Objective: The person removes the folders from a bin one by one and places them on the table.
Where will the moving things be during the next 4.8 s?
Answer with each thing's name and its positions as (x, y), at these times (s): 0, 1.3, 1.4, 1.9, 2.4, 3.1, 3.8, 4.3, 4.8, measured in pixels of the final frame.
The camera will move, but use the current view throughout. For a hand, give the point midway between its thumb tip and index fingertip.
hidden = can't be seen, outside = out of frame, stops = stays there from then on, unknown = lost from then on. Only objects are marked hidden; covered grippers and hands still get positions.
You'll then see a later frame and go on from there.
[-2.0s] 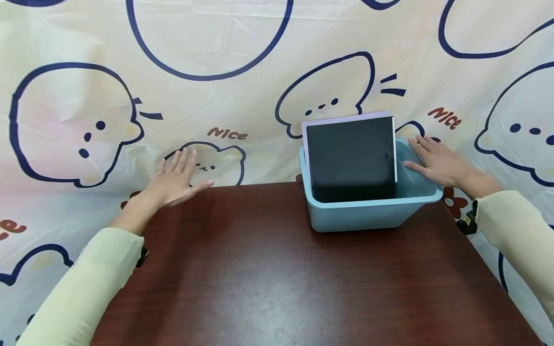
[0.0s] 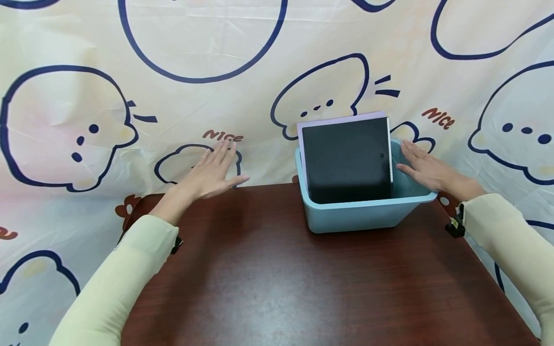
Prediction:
left hand: (235, 160) (276, 150) (280, 149) (293, 147) (307, 145) unknown

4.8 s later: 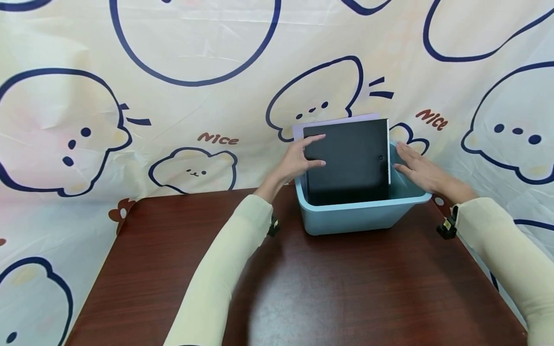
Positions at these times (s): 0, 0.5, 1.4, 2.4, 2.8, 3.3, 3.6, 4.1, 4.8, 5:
black folder: (347, 166) (347, 166) (345, 161) (336, 145) (332, 136) (326, 126) (322, 118) (313, 107) (285, 103) (271, 106)
left hand: (321, 150) (325, 152) (319, 146) (303, 128) (297, 121) (288, 112) (280, 104) (266, 91) (233, 82) (221, 85)

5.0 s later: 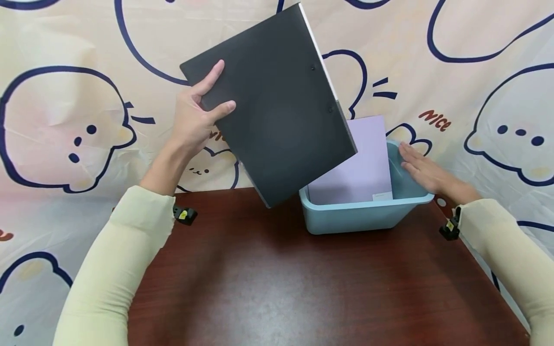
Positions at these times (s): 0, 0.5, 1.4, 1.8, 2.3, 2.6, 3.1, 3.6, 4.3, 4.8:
black folder: (275, 106) (251, 116) (207, 140) (191, 158) (179, 180) (174, 196) (162, 214) (159, 227) (163, 229) (162, 232)
left hand: (225, 84) (203, 91) (157, 112) (144, 127) (139, 146) (137, 156) (132, 172) (131, 185) (135, 192) (132, 198)

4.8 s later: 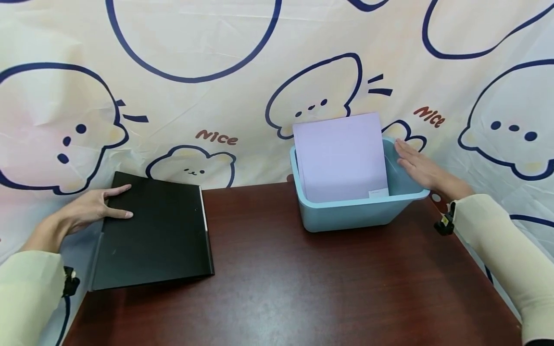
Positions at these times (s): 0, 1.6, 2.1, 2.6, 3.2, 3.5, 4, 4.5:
black folder: (156, 233) hidden (156, 238) (158, 240) (164, 240) stops

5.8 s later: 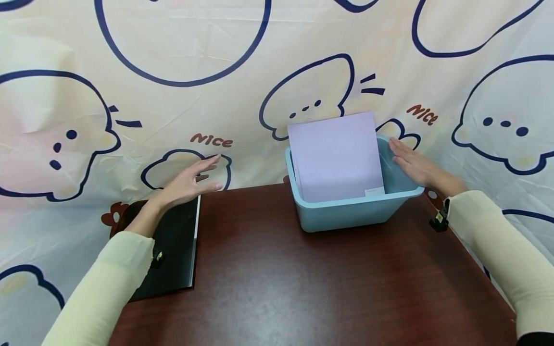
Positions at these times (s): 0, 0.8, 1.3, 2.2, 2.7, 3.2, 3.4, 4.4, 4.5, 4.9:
left hand: (215, 171) (242, 161) (256, 155) (279, 142) (286, 138) (292, 135) (292, 135) (316, 146) (316, 146) (312, 143)

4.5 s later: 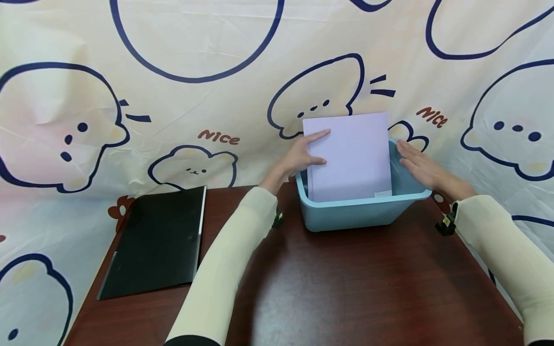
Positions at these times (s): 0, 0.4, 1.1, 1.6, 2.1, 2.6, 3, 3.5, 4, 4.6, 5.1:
light purple folder: (347, 161) (344, 158) (337, 151) (335, 142) (334, 132) (331, 122) (325, 111) (311, 112) (297, 117) (280, 125) (258, 134)
left hand: (323, 146) (319, 143) (312, 133) (307, 124) (301, 113) (293, 99) (282, 86) (268, 84) (254, 87) (237, 94) (212, 101)

